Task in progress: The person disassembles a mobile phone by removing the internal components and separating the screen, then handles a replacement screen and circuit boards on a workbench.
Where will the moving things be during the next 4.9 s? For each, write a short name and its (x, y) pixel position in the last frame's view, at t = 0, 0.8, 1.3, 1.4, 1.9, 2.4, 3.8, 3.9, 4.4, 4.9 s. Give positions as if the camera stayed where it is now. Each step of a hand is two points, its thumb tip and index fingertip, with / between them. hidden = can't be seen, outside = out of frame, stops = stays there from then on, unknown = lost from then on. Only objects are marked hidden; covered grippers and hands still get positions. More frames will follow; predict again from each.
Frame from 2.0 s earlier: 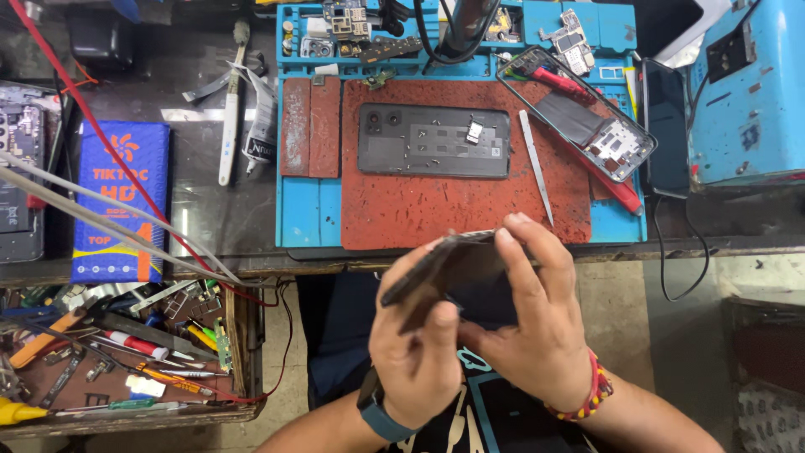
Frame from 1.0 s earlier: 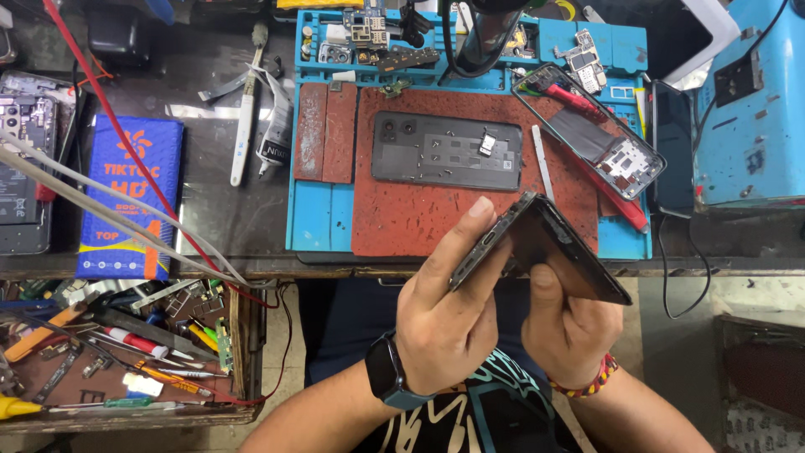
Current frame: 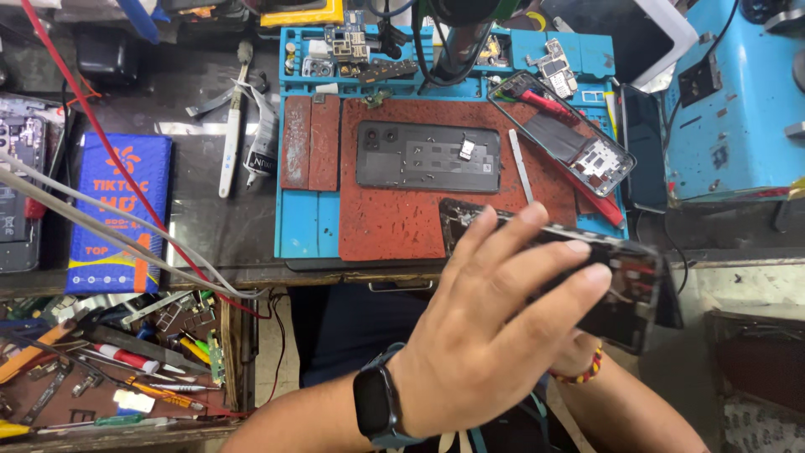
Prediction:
phone body with battery: (553, 271) (523, 264) (508, 265) (506, 265) (500, 266) (499, 265) (485, 274) (484, 274) (493, 270) (494, 275)
copper-backed phone screen: (664, 296) (598, 279) (576, 280) (573, 282) (559, 281) (553, 274) (515, 250) (515, 257) (520, 257) (515, 252)
left hand: (570, 322)/(596, 279) (563, 345)/(556, 264) (545, 332)/(524, 268) (545, 335)/(524, 272) (531, 336)/(509, 275) (527, 337)/(509, 271) (510, 341)/(492, 277) (509, 339)/(487, 280) (520, 335)/(501, 278) (519, 344)/(495, 289)
right hand: (505, 270)/(506, 239) (500, 267)/(503, 235) (525, 277)/(531, 235) (532, 289)/(550, 242) (541, 288)/(560, 254) (525, 288)/(554, 246) (505, 286)/(532, 257) (501, 293)/(529, 259) (513, 289)/(538, 249) (513, 295)/(536, 265)

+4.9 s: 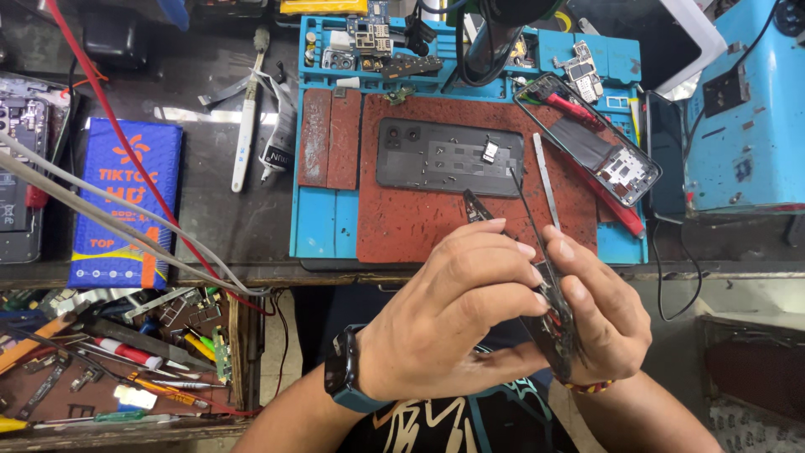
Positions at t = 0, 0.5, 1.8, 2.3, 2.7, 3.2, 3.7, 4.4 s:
phone body with battery: (531, 284) (521, 281) (514, 280) (512, 282) (500, 285) (497, 282) (509, 278) (505, 280)
copper-backed phone screen: (545, 258) (531, 257) (558, 255) (549, 271) (564, 282) (553, 266) (530, 254) (541, 252)
left hand: (551, 356)/(539, 302) (530, 346)/(511, 288) (524, 350)/(514, 286) (524, 349)/(503, 287) (516, 345)/(485, 285) (526, 350)/(478, 270) (529, 342)/(496, 283) (522, 347)/(505, 283)
right hand: (538, 302)/(569, 273) (520, 283)/(544, 255) (552, 275)/(559, 249) (539, 282)/(552, 259) (540, 291)/(549, 272) (528, 295)/(532, 255) (517, 286)/(552, 257) (541, 265)/(570, 246)

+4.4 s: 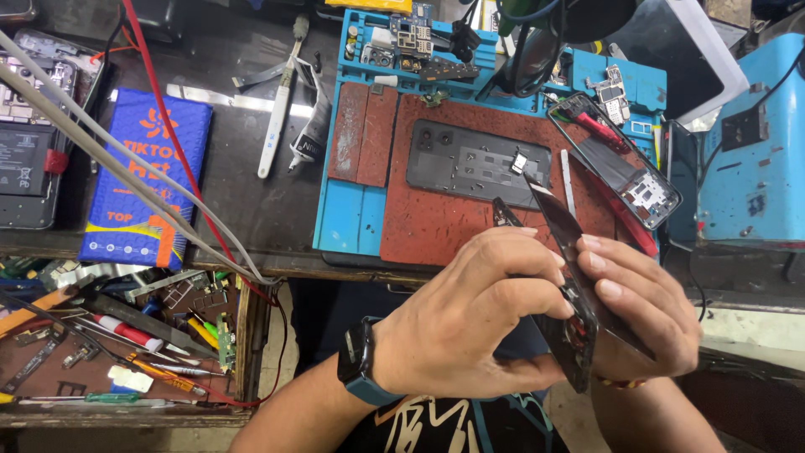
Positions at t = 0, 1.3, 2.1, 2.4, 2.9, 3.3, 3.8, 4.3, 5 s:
phone body with battery: (553, 296) (547, 293) (464, 274) (441, 268) (446, 269) (459, 299) (465, 291) (476, 307) (490, 305)
copper-backed phone screen: (589, 271) (684, 263) (709, 217) (600, 167) (609, 180) stops
black phone inner frame: (614, 160) (614, 160) (614, 160) (597, 138) (583, 148) stops
left hand: (560, 365)/(563, 300) (550, 352)/(531, 293) (469, 348)/(421, 230) (438, 333)/(391, 229) (442, 341)/(399, 234) (465, 360)/(441, 267) (464, 359)/(441, 266) (475, 368)/(473, 290) (474, 364)/(480, 297)
right hand: (579, 282)/(613, 266) (710, 277)/(732, 261) (732, 195)/(751, 188) (632, 196)/(629, 153) (544, 220)/(562, 176) (451, 273)/(453, 247) (508, 224)/(510, 213) (479, 269)/(476, 260) (483, 297)/(498, 266)

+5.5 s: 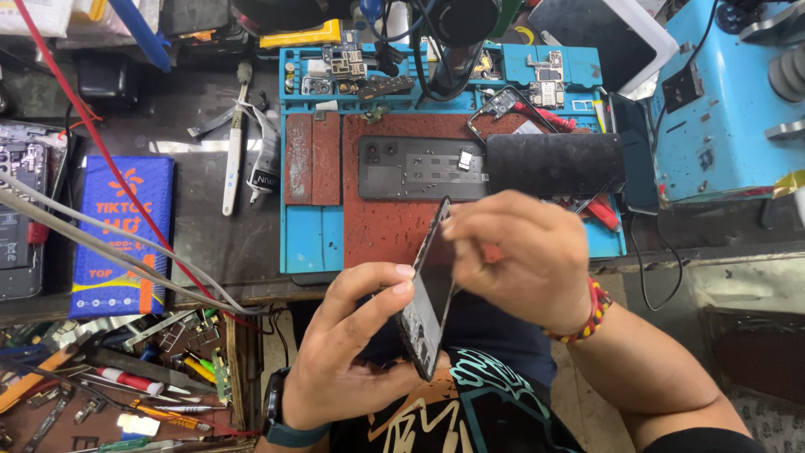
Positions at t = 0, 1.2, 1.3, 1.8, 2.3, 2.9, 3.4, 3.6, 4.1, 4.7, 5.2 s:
phone body with battery: (429, 289) outside outside outside outside hidden hidden hidden hidden hidden hidden
copper-backed phone screen: (555, 165) (555, 165) (555, 165) (555, 165) (555, 165) (555, 165) (551, 171) (548, 173) (650, 132) (513, 263) (482, 309)
left hand: (443, 364)/(412, 286) (457, 346)/(453, 298) (459, 346)/(455, 302) (462, 345)/(460, 306) (466, 351)/(464, 305) (476, 362)/(468, 314) (474, 369)/(469, 319) (473, 366)/(468, 318) (475, 374)/(473, 327) (468, 337)/(454, 286) (397, 292)/(394, 269)
right hand: (455, 239)/(455, 235) outside outside outside outside outside (577, 205)/(575, 131) (583, 206)/(568, 137) (653, 200)/(657, 131) (568, 272)/(508, 242) (552, 303)/(505, 291)

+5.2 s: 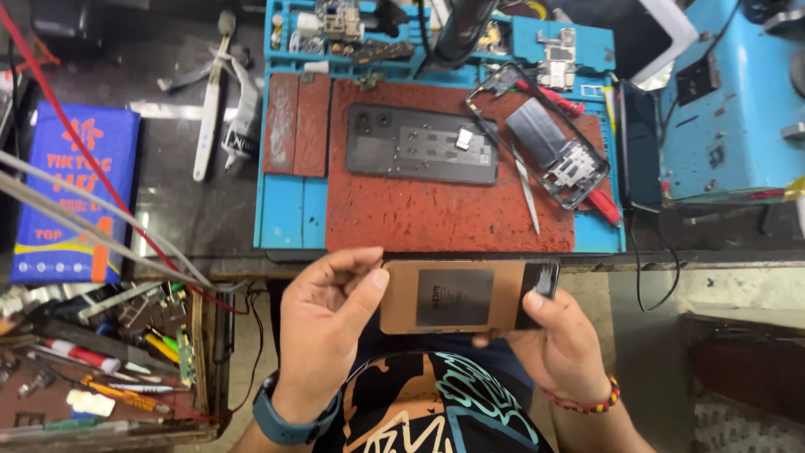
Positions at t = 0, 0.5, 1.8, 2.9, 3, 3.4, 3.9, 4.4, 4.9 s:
copper-backed phone screen: (468, 296) (458, 305) (476, 320) (445, 239) stops
left hand: (376, 279)/(375, 254) (377, 261)/(385, 242) (470, 310)/(484, 269) (383, 285)/(371, 255) (383, 286)/(373, 258) (384, 284)/(373, 262) (385, 280)/(377, 267) stops
right hand: (538, 293)/(491, 278) (524, 326)/(483, 302) (484, 358)/(460, 355) (455, 287)/(431, 296) (449, 315)/(431, 310) (490, 259)/(492, 247) (468, 269)/(466, 252) (469, 263)/(468, 250) (539, 255)/(541, 245)

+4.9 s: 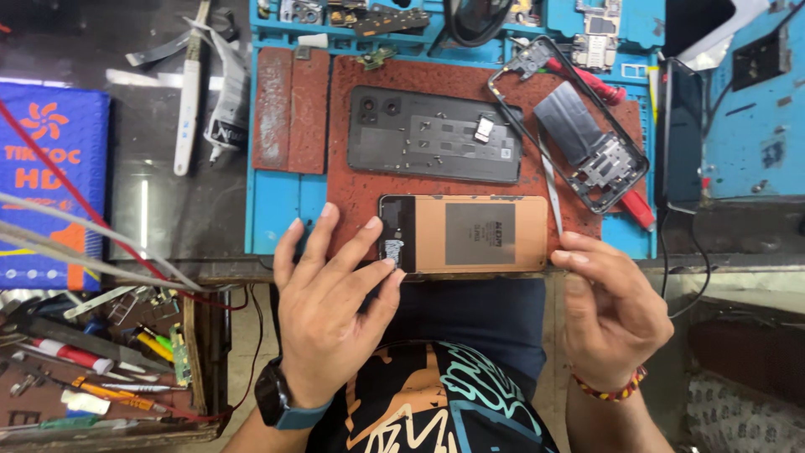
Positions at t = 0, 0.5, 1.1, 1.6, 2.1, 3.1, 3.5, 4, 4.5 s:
right hand: (570, 264)/(575, 254) (538, 275)/(557, 252) (523, 310)/(531, 269) (515, 237)/(440, 266) (496, 205)/(444, 233) (397, 235)/(380, 208) (389, 240)/(382, 217) (386, 225)/(388, 214) (389, 211)/(385, 190)

